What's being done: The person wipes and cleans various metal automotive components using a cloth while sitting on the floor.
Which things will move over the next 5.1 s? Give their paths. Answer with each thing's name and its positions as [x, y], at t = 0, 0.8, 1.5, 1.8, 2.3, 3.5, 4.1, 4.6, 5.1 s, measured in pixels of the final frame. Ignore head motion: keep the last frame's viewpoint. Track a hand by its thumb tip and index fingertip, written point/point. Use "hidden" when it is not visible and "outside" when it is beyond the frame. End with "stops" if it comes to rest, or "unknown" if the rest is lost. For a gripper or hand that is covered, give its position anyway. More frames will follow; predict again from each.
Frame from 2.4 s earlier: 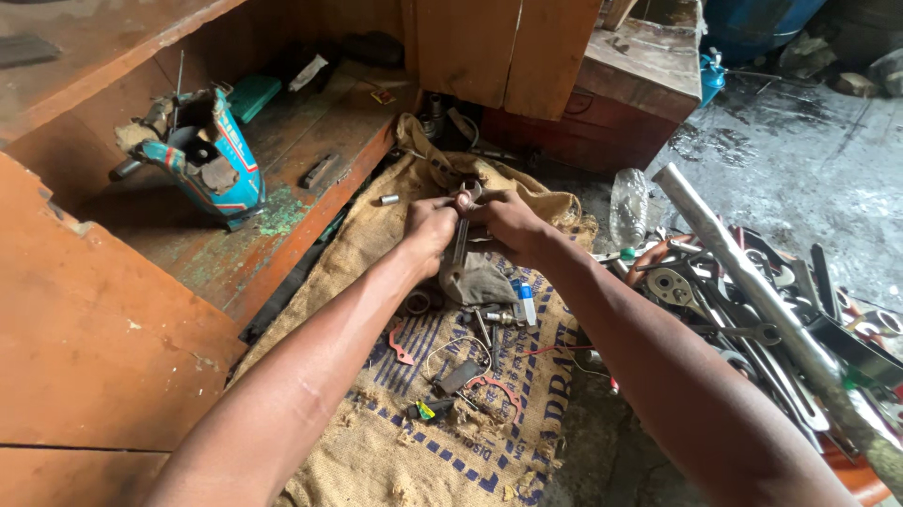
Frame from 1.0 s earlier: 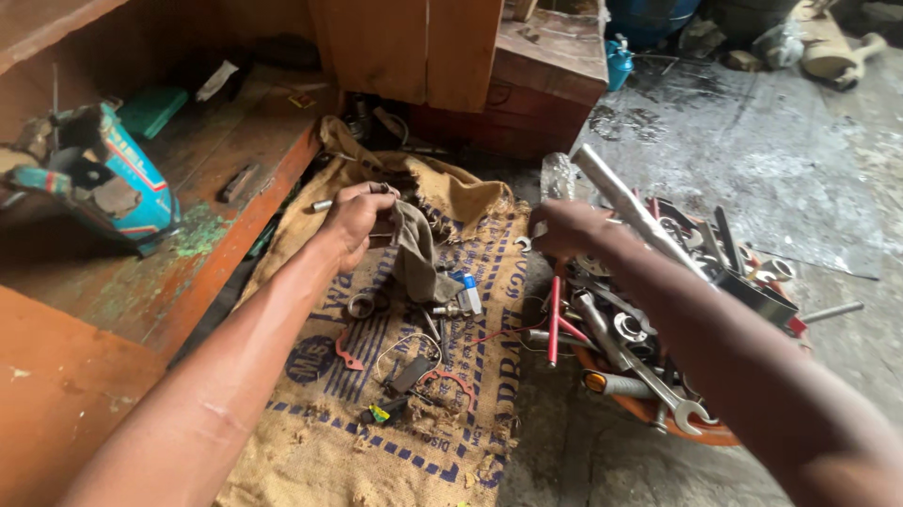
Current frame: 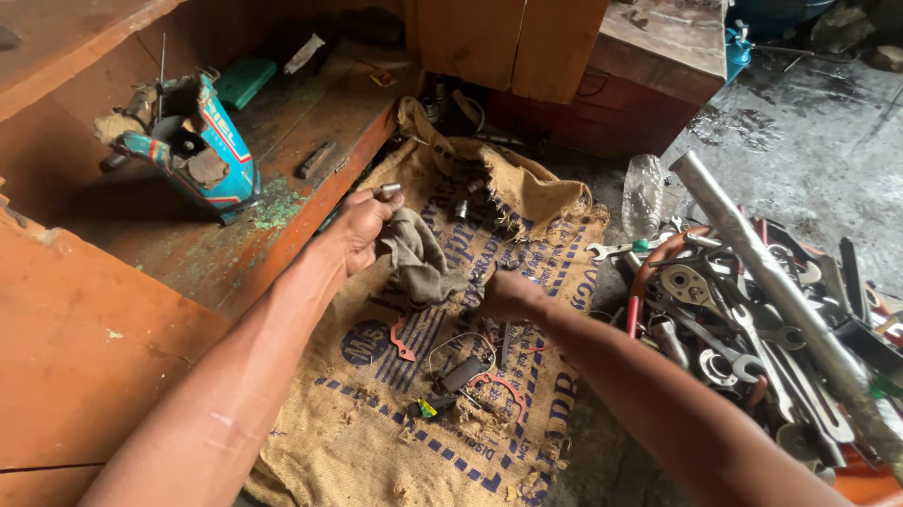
grey cloth rag: [419, 261] [442, 263] [437, 241] [426, 245] [499, 254] [480, 242] [512, 234] [459, 270] [436, 228]
small metal rod-shaped part: [487, 289] [455, 229] [444, 209] [427, 210] [383, 210] [456, 223] [399, 188] [469, 219] [708, 177]
left hand: [403, 200]/[396, 198] [433, 192]/[447, 206] [426, 205]/[437, 202] [416, 200]/[430, 213] [374, 191]/[391, 192] [442, 242]/[450, 250] [409, 201]/[422, 204] [469, 228]/[459, 252] [433, 207]/[422, 209]
right hand: [477, 312]/[501, 318] [451, 234]/[456, 238] [439, 220]/[437, 197] [432, 221]/[436, 184] [493, 230]/[495, 206] [490, 232]/[468, 223] [544, 207]/[526, 198] [493, 221]/[480, 220] [704, 183]/[701, 185]

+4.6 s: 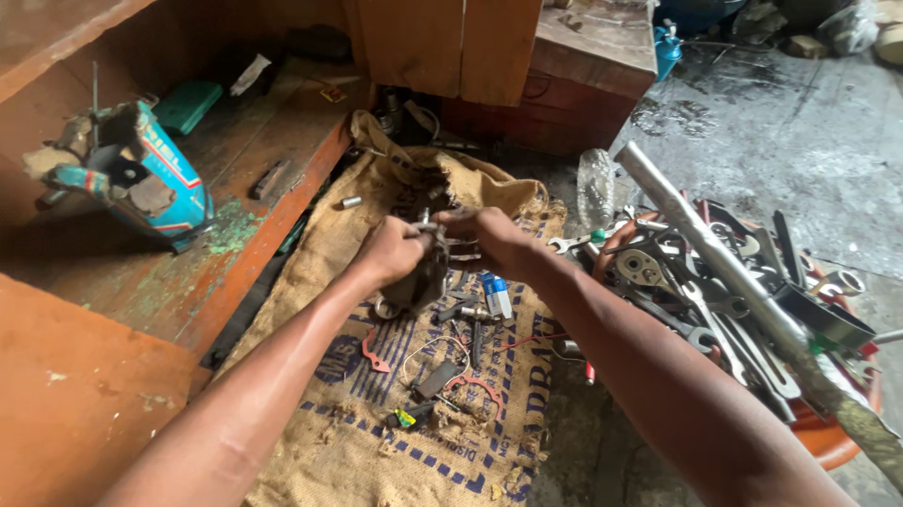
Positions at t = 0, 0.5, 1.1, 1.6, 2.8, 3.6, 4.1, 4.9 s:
grey cloth rag: [422, 277] [397, 238] [418, 223] [408, 248] [391, 222] [392, 214] [392, 188] [391, 216]
silver open-end wrench: [570, 244] [570, 244] [570, 244] hidden [494, 218] [411, 218] [407, 203] [369, 181]
small metal rod-shaped part: [427, 227] [647, 171] [629, 212] hidden hidden hidden hidden hidden
left hand: [429, 236]/[421, 260] [391, 218]/[381, 221] [410, 192]/[412, 199] [353, 211]/[376, 196] [354, 188]/[395, 190] [379, 176]/[386, 176] [350, 124]/[362, 128] [376, 199]/[386, 193]
right hand: [451, 227]/[439, 227] [644, 177]/[642, 179] [619, 226]/[626, 224] [562, 239]/[565, 244] [483, 201]/[480, 193] [410, 221]/[400, 233] [403, 203]/[395, 221] [392, 239]/[398, 250]

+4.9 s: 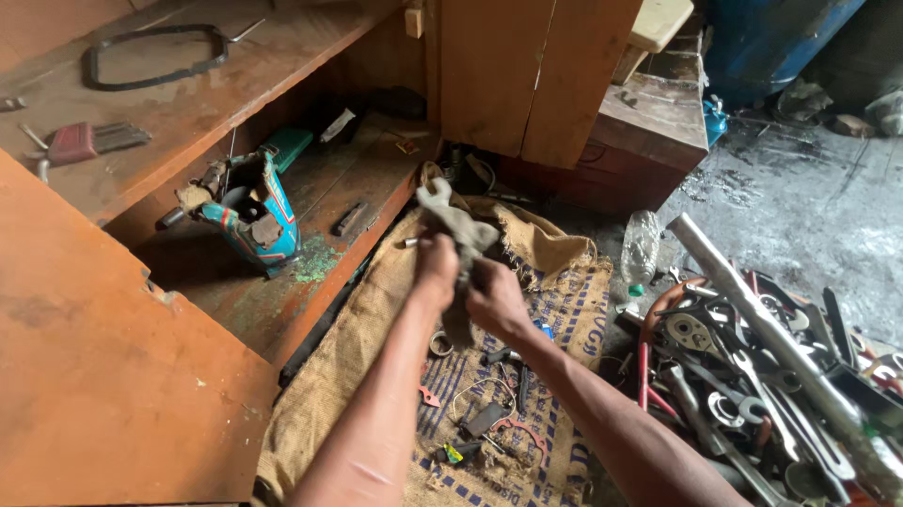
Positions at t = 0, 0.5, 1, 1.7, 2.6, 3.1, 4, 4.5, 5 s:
grey cloth rag: [463, 256] [464, 246] [470, 247] [463, 262] [485, 276] [492, 285] [440, 269] [456, 284] [456, 269]
silver open-end wrench: [451, 225] [440, 243] [424, 211] [454, 231] [503, 216] [542, 201] [472, 280] [502, 281] [600, 269]
left hand: [450, 240]/[459, 235] [423, 223]/[436, 233] [447, 235]/[445, 237] [444, 241]/[456, 249] [482, 260]/[493, 260] [479, 251]/[494, 256] [438, 249]/[440, 246] [448, 266]/[449, 260] [436, 239]/[450, 245]
right hand: [464, 278]/[467, 288] [517, 239]/[510, 249] [472, 253]/[482, 226] [475, 252]/[465, 235] [482, 230]/[481, 238] [535, 202]/[515, 210] [466, 300]/[469, 291] [536, 289]/[504, 276] [616, 287]/[609, 284]

